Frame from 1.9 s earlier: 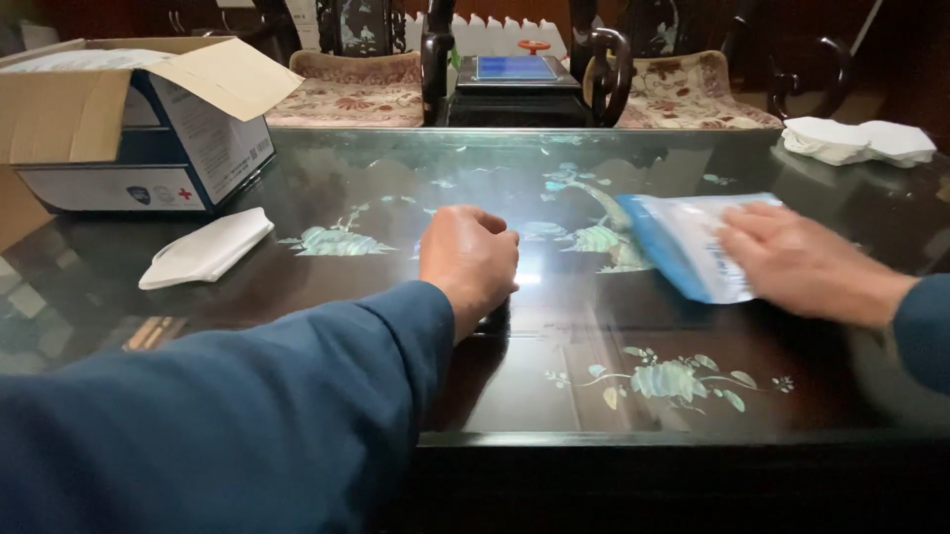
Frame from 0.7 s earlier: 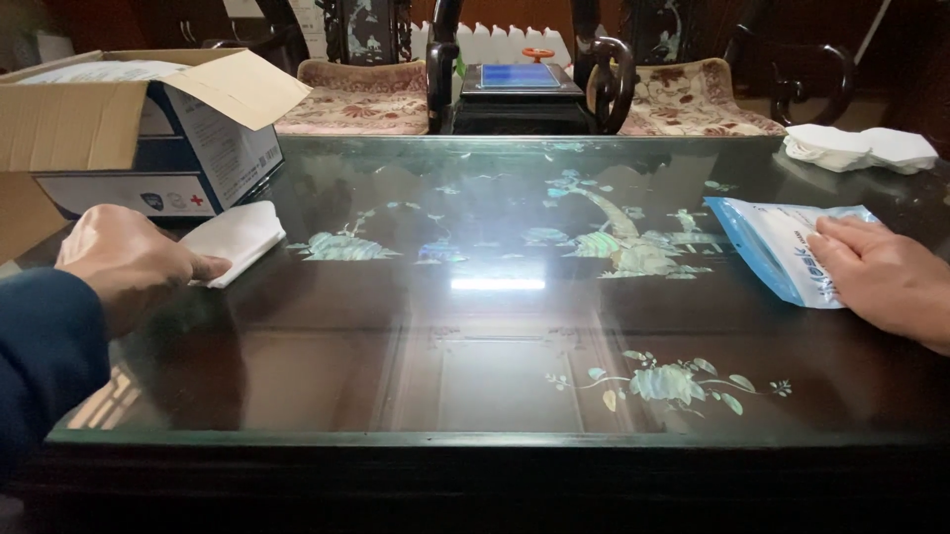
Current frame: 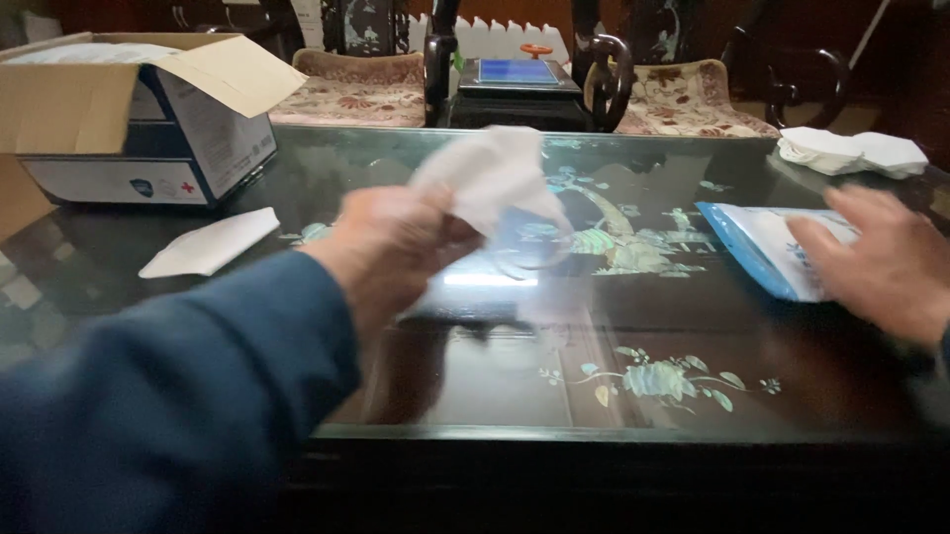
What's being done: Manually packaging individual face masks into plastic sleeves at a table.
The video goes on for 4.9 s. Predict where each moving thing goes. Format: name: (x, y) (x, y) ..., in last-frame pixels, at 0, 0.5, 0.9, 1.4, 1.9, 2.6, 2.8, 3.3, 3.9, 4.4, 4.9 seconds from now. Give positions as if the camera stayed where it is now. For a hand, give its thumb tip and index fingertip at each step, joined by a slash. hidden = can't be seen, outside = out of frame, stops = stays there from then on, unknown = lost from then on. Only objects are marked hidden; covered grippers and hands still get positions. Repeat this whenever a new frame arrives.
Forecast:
blue and white plastic mask sleeve: (775, 249) (775, 249) (775, 249) (775, 249) (775, 249) (715, 238) (643, 231) (600, 273) (629, 279) (616, 277) (694, 254)
white folded face mask: (490, 181) (560, 208) (557, 207) (573, 215) (563, 247) (575, 239) (608, 255) (547, 261) hidden hidden hidden
left hand: (444, 186)/(433, 205) (524, 208)/(521, 231) (544, 230)/(549, 248) (537, 237)/(549, 242) (539, 215)/(546, 234) (556, 228)/(563, 217) (590, 235)/(601, 231) (541, 223)/(579, 221) (604, 258)/(602, 240) (570, 266)/(561, 265) (499, 239)/(504, 234)
right hand: (785, 225)/(813, 216) (566, 232)/(566, 240) (560, 239)/(565, 244) (584, 224)/(571, 234) (601, 223)/(616, 217) (739, 236)/(737, 254) (667, 222)/(668, 243) (613, 204)/(628, 232) (626, 222)/(620, 207) (610, 246)/(607, 223) (726, 269)/(722, 248)

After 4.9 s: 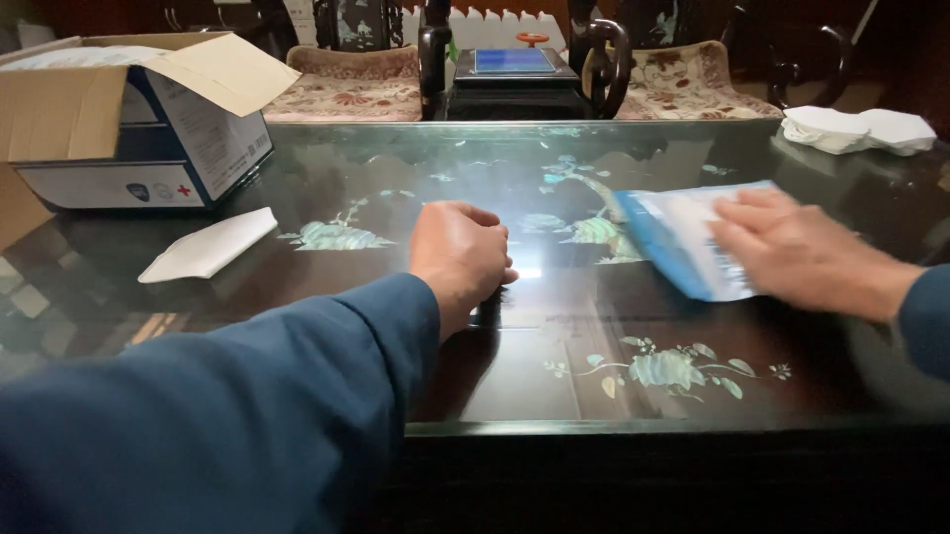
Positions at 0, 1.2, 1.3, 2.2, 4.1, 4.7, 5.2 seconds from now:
blue and white plastic mask sleeve: (695, 240) (787, 233) (786, 233) (789, 241) (789, 241) (746, 221) (654, 244)
white folded face mask: (209, 248) (230, 219) (254, 172) (554, 186) (563, 231) (587, 225) (596, 238)
left hand: (496, 231)/(501, 226) (210, 229)/(172, 234) (247, 186)/(229, 184) (520, 213)/(532, 210) (539, 229)/(548, 220) (568, 220)/(577, 216) (585, 234)/(575, 222)
right hand: (729, 255)/(725, 233) (812, 220)/(814, 205) (811, 221)/(812, 206) (737, 135)/(724, 167) (725, 173)/(757, 158) (769, 212)/(766, 228) (614, 221)/(621, 251)

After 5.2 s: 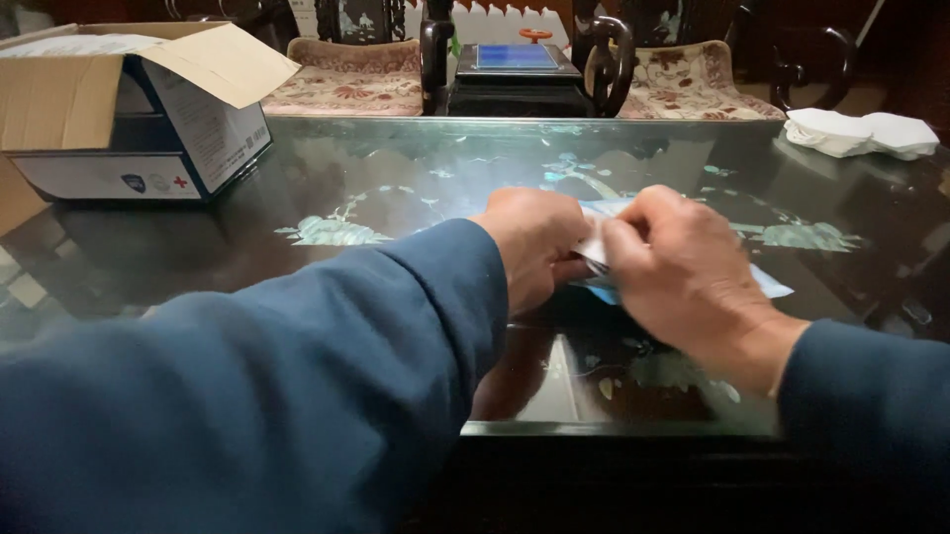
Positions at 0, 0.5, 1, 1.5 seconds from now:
blue and white plastic mask sleeve: (653, 249) (594, 266) (590, 253) (596, 247)
left hand: (583, 236)/(573, 223) (597, 212)/(572, 238) (540, 244)/(552, 242) (560, 236)/(550, 240)
right hand: (613, 224)/(620, 254) (614, 219)/(608, 231) (592, 238)/(593, 205) (580, 237)/(585, 205)

